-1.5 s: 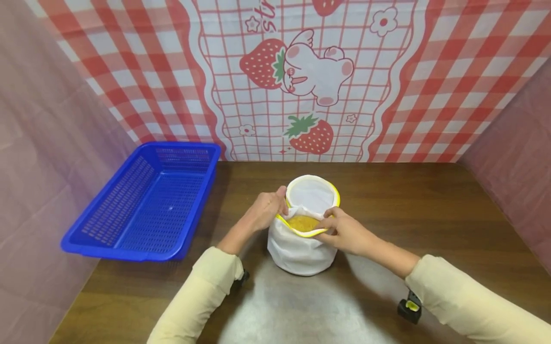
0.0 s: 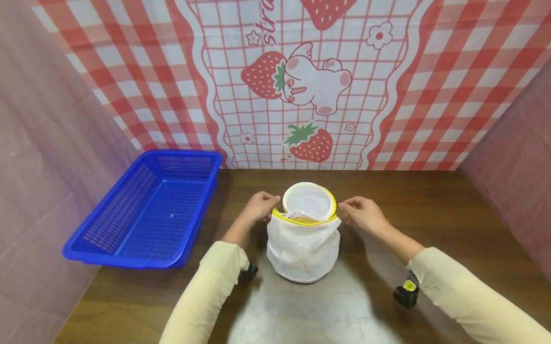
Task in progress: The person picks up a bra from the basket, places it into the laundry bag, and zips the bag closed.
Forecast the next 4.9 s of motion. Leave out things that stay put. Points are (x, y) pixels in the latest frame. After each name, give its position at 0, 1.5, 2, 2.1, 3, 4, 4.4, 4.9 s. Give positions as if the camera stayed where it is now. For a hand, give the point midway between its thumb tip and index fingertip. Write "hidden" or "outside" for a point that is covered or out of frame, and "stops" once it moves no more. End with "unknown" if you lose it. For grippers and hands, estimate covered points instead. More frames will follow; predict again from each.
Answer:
right hand: (346, 206) (340, 210) (339, 210) (338, 210) (337, 204) (339, 195) stops

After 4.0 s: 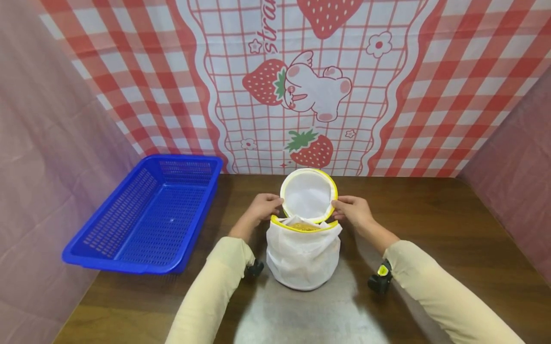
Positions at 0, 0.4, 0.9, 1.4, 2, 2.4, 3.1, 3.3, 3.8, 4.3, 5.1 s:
left hand: (288, 200) (287, 198) (287, 197) (288, 197) (287, 200) (286, 202) (285, 205) (284, 205) (284, 207) (282, 208) (281, 212)
right hand: (339, 200) (339, 200) (340, 198) (340, 199) (342, 203) (342, 204) (342, 208) (341, 209) (342, 213) (341, 215) (341, 219)

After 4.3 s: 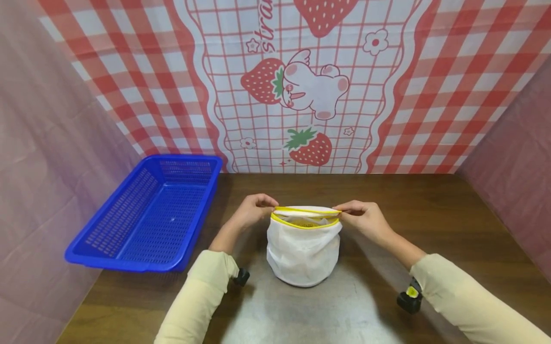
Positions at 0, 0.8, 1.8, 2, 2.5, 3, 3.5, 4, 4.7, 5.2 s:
left hand: (281, 206) (281, 210) (279, 219) (279, 218) (284, 218) (284, 220) (282, 219) (296, 198) (307, 197) (305, 197)
right hand: (340, 212) (340, 216) (333, 205) (329, 205) (323, 201) (314, 201) (311, 202) stops

